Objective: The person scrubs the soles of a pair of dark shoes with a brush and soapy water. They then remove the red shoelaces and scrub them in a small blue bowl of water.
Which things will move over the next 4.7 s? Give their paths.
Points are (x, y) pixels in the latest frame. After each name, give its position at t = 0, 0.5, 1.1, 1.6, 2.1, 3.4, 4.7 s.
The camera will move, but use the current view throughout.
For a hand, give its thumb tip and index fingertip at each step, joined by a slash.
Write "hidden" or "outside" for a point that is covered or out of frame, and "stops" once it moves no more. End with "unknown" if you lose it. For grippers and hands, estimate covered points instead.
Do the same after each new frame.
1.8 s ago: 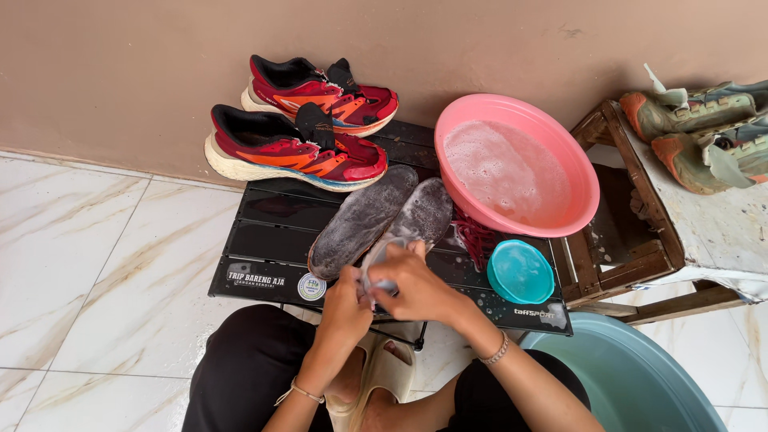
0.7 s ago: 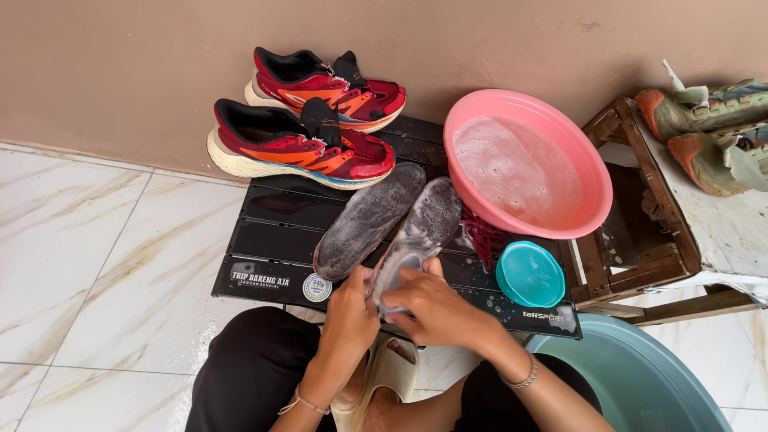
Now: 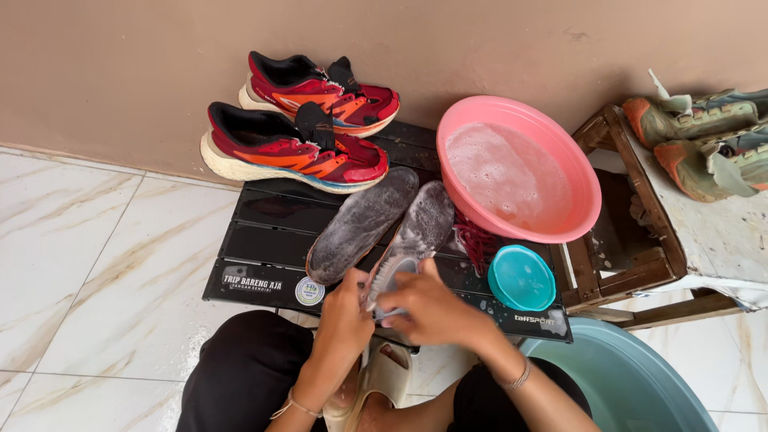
dark gray insole: (413, 242) (408, 245) (416, 248) (406, 258) (411, 245) stops
white scrub brush: (391, 283) (419, 234) (487, 193) (471, 202) (374, 282) stops
left hand: (366, 306)/(368, 286) (368, 317)/(370, 290) (386, 302)/(374, 290) (360, 304)/(358, 288) stops
right hand: (384, 324)/(390, 322) (404, 261)/(415, 262) (473, 197)/(479, 203) (468, 219)/(461, 226) (375, 311)/(378, 313) (378, 318)/(385, 321) (377, 309)/(391, 316)

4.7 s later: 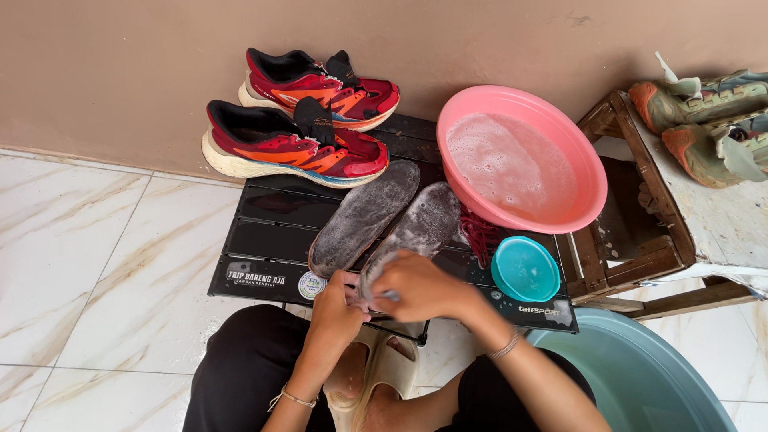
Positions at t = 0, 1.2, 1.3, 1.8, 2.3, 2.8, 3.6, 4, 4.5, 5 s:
white scrub brush: (378, 278) (399, 275) (396, 259) (385, 278) (409, 240) (392, 253) (383, 267) (378, 276) (394, 295) (427, 247)
left hand: (363, 303)/(362, 283) (365, 305)/(365, 289) (367, 303)/(363, 289) (364, 300)/(360, 288) (367, 304)/(363, 292) (368, 313)/(359, 300) (362, 304)/(350, 300) (352, 297)/(352, 296) (354, 299)/(361, 287) (361, 295)/(364, 285)
right hand: (379, 303)/(393, 310) (388, 280)/(390, 285) (386, 257)/(398, 266) (384, 310)/(400, 313) (394, 260)/(413, 265) (392, 271)/(385, 282) (380, 287)/(379, 295) (381, 309)/(386, 308) (400, 328)/(411, 324) (416, 276)/(418, 280)

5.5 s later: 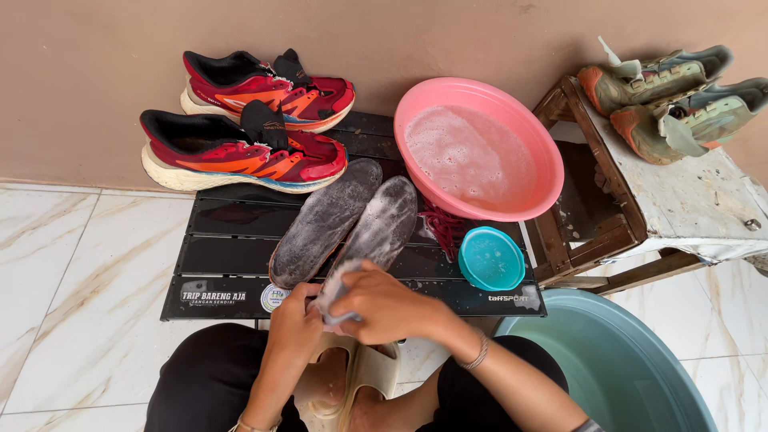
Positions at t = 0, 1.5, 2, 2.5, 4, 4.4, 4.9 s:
dark gray insole: (371, 244) (354, 269) (355, 278) (360, 270) (368, 251) (367, 256) (355, 268)
white scrub brush: (340, 294) (364, 279) (364, 271) (413, 178) (325, 307) (318, 314) (360, 257)
left hand: (310, 310)/(323, 289) (310, 324)/(318, 313) (304, 336)/(321, 311) (311, 321)/(327, 291) (321, 318)/(330, 301) (333, 333)/(343, 299) (317, 309)/(317, 301)
right hand: (341, 331)/(345, 332) (341, 283)/(359, 280) (343, 265)/(344, 269) (409, 181)/(416, 181) (334, 321)/(343, 325) (329, 342)/(335, 350) (354, 267)/(351, 272)

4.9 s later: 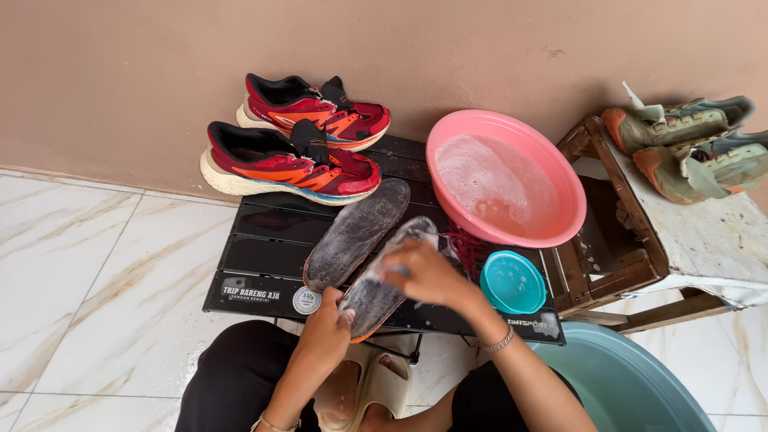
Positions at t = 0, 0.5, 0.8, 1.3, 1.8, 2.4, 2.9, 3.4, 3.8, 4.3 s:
dark gray insole: (384, 278) (360, 286) (353, 259) (371, 242) (388, 245) (388, 262) (389, 283) (363, 235) (385, 259) (399, 270)
white scrub brush: (397, 264) (438, 252) (440, 258) (438, 258) (454, 271) (454, 271) (454, 271) (454, 271) (463, 255) (496, 273)
left hand: (346, 313)/(346, 307) (309, 292)/(323, 293) (298, 280)/(308, 270) (311, 294)/(325, 251) (339, 301)/(343, 283) (335, 297)/(338, 291) (339, 310)/(348, 288) (302, 295)/(330, 267) (334, 309)/(345, 278) (354, 315)/(359, 286)
right hand: (385, 276)/(381, 281) (424, 227)/(440, 232) (435, 245)/(448, 225) (420, 255)/(428, 242) (354, 277)/(353, 270) (425, 242)/(406, 204) (419, 228)/(427, 232) (443, 224)/(432, 215) (469, 245)/(465, 243) (493, 274)/(497, 280)

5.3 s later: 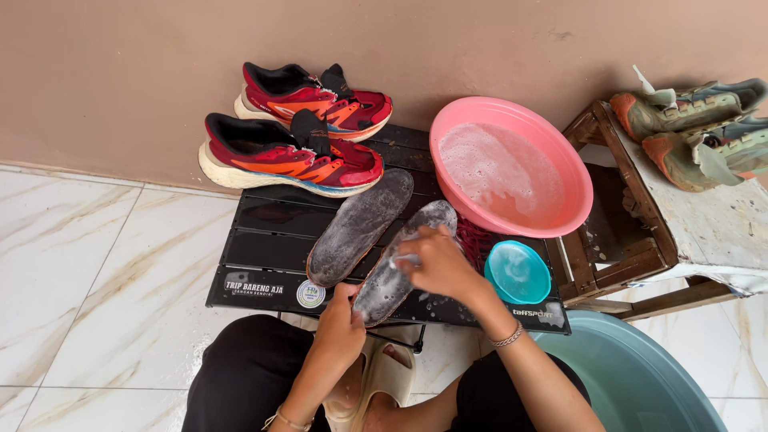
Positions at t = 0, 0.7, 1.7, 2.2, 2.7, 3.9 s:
dark gray insole: (397, 264) (385, 266) (360, 223) stops
white scrub brush: (410, 254) hidden (456, 285) (455, 286) (489, 209) (454, 236)
bunch of red shoelaces: (472, 241) hidden (451, 224) (409, 246) (419, 242) (423, 236)
left hand: (354, 313)/(359, 295) (339, 299)/(345, 271) (341, 286)/(322, 251) (391, 290)/(381, 249) (415, 286)/(419, 270) (421, 232)/(427, 234)
right hand: (402, 266)/(403, 271) (417, 231)/(421, 237) (442, 237)/(453, 251) (448, 251)/(473, 253) (488, 204)/(497, 188) (438, 218)/(448, 215)

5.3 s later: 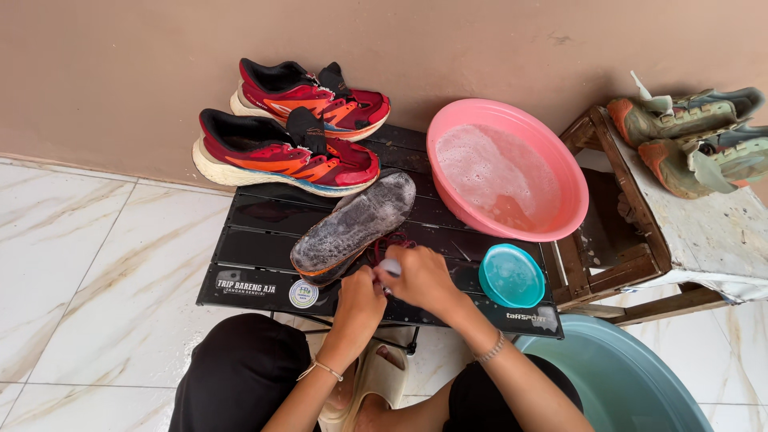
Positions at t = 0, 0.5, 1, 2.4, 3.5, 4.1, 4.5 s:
white scrub brush: (389, 271) (412, 240) (442, 235) (485, 199) (414, 245) (404, 263) (415, 237)
bunch of red shoelaces: (388, 248) (389, 263) (401, 246) (419, 246) (392, 265) (389, 263) (395, 260)
left hand: (373, 282)/(373, 279) (372, 288)/(372, 285) (379, 275)/(378, 267) (399, 280)/(394, 264) (370, 298)/(369, 307) (376, 292)/(373, 305) (376, 292)/(374, 304)
right hand: (382, 273)/(391, 267) (403, 244)/(411, 238) (433, 218)/(438, 213) (479, 198)/(483, 194) (407, 246)/(420, 242) (393, 260)/(403, 257) (407, 240)/(421, 236)

